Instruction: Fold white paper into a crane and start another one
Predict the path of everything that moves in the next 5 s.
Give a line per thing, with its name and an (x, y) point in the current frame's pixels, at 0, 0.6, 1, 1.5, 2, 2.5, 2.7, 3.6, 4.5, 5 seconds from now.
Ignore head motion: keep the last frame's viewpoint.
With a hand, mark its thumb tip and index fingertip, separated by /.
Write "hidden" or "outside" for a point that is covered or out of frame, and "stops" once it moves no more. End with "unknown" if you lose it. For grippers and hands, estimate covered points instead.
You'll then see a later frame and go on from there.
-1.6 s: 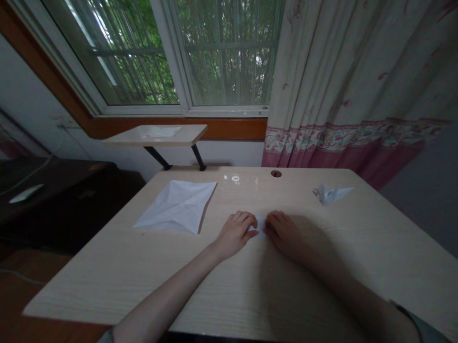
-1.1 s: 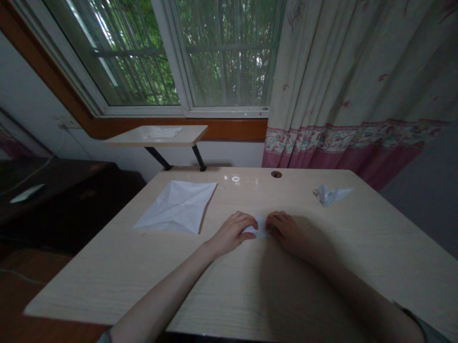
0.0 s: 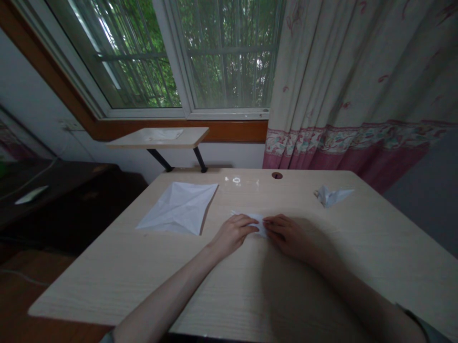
partly folded white origami paper: (260, 225) (260, 233) (260, 233) (261, 235) (259, 231) stops
left hand: (250, 230)/(260, 231) (259, 239)/(256, 229) (264, 249)/(257, 233) (256, 243)/(262, 231) (253, 231)/(259, 233) (259, 237)/(260, 233) (259, 243)/(259, 231) (249, 239)/(255, 240) (260, 232)/(262, 227) (261, 233)/(262, 229)
right hand: (270, 233)/(260, 227) (270, 234)/(262, 233) (273, 237)/(263, 234) (272, 238)/(267, 235) (270, 234)/(262, 232) (275, 238)/(263, 232) (275, 237)/(263, 232) (270, 238)/(266, 240) (270, 231)/(268, 234) (269, 230)/(267, 230)

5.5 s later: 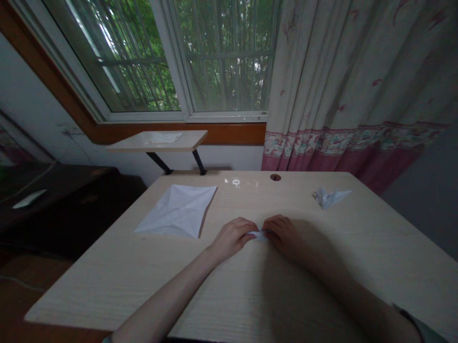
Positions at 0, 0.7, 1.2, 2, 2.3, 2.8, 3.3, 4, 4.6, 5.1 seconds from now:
left hand: (257, 236)/(261, 233) (256, 234)/(260, 234) (255, 227)/(256, 228) (254, 234)/(250, 226) (255, 230)/(256, 226) (252, 230)/(256, 228) (257, 238)/(257, 233) (256, 236)/(257, 232) (257, 240)/(257, 230) (256, 241)/(254, 226)

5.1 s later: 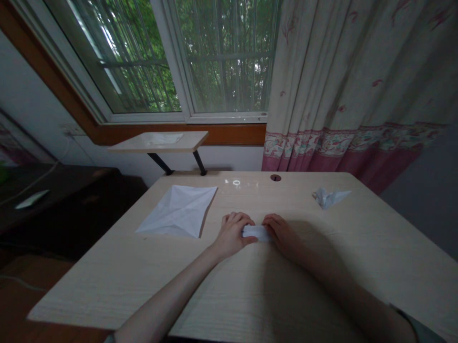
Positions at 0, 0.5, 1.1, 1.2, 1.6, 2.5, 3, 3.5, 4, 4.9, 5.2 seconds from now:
partly folded white origami paper: (258, 232) (258, 232) (257, 230) (257, 229) (257, 228) (259, 238) (260, 239) (261, 240) (261, 242) stops
left hand: (257, 241)/(255, 226) (257, 241)/(257, 225) (252, 232)/(259, 221) (251, 232)/(259, 221) (250, 230)/(256, 223) (249, 230)/(256, 230) (250, 241)/(260, 233) (252, 245)/(258, 234) (257, 238)/(257, 238) (254, 232)/(259, 224) (256, 233)/(259, 223)
right hand: (273, 228)/(262, 227) (273, 233)/(259, 229) (268, 235)/(257, 226) (268, 236)/(257, 225) (267, 238)/(256, 227) (275, 242)/(261, 237) (272, 238)/(262, 233) (273, 239)/(263, 234) (271, 235)/(264, 235) (270, 232)/(258, 217) (270, 233)/(259, 218)

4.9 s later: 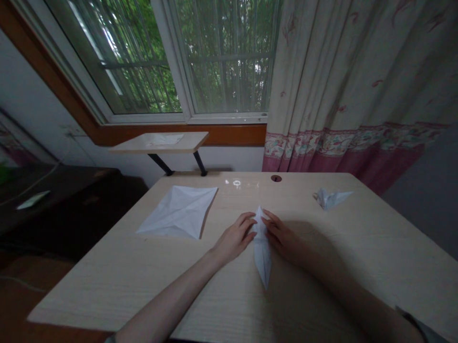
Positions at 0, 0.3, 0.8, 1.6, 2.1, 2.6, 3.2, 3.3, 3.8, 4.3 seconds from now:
partly folded white origami paper: (261, 244) (261, 245) (261, 245) (261, 244) (262, 243) (266, 242) (269, 227) (268, 222) (262, 220) (259, 225)
left hand: (255, 233)/(259, 225) (256, 234)/(260, 224) (258, 234)/(262, 222) (258, 238)/(262, 224) (258, 232)/(262, 222) (259, 233)/(261, 222) (250, 226)/(259, 217) stops
right hand: (271, 233)/(259, 218) (270, 234)/(259, 219) (268, 235)/(258, 222) (268, 233)/(260, 221) (270, 230)/(268, 232) (270, 229)/(271, 232) (275, 225)/(271, 222) (277, 226)/(271, 222) (278, 237)/(265, 234) (270, 238)/(260, 234)

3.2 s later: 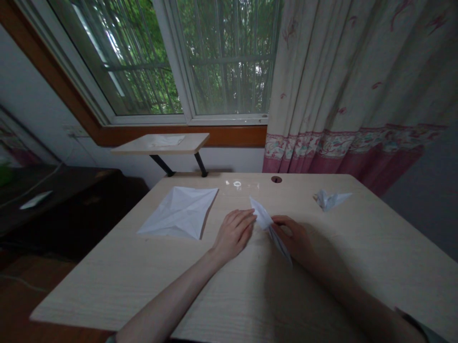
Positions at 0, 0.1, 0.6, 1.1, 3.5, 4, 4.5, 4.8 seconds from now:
partly folded white origami paper: (269, 228) (268, 223) (262, 221) (259, 226) (261, 240) (261, 231) stops
left hand: (250, 226)/(259, 217) (250, 227)/(259, 218) (249, 227)/(258, 219) (248, 228)/(257, 222) (256, 250)/(260, 240) (258, 246)/(259, 242) (258, 235)/(258, 232) (257, 234)/(257, 221)
right hand: (275, 226)/(272, 223) (277, 227)/(271, 223) (278, 237)/(265, 235) (270, 239)/(260, 235) (275, 244)/(265, 239) (271, 242)/(265, 235) (270, 236)/(266, 230) (271, 233)/(266, 221)

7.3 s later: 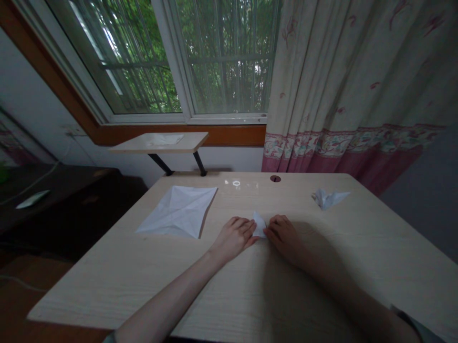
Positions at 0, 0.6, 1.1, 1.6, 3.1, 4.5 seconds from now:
left hand: (259, 239)/(258, 226) (260, 238)/(259, 215) (257, 230)/(256, 218) (259, 234)/(257, 240) (258, 235)/(258, 241) (254, 228)/(258, 226)
right hand: (268, 229)/(268, 234) (269, 227)/(271, 231) (271, 229)/(269, 232) (271, 231)/(263, 228) (266, 242)/(263, 236) (269, 235)/(264, 230)

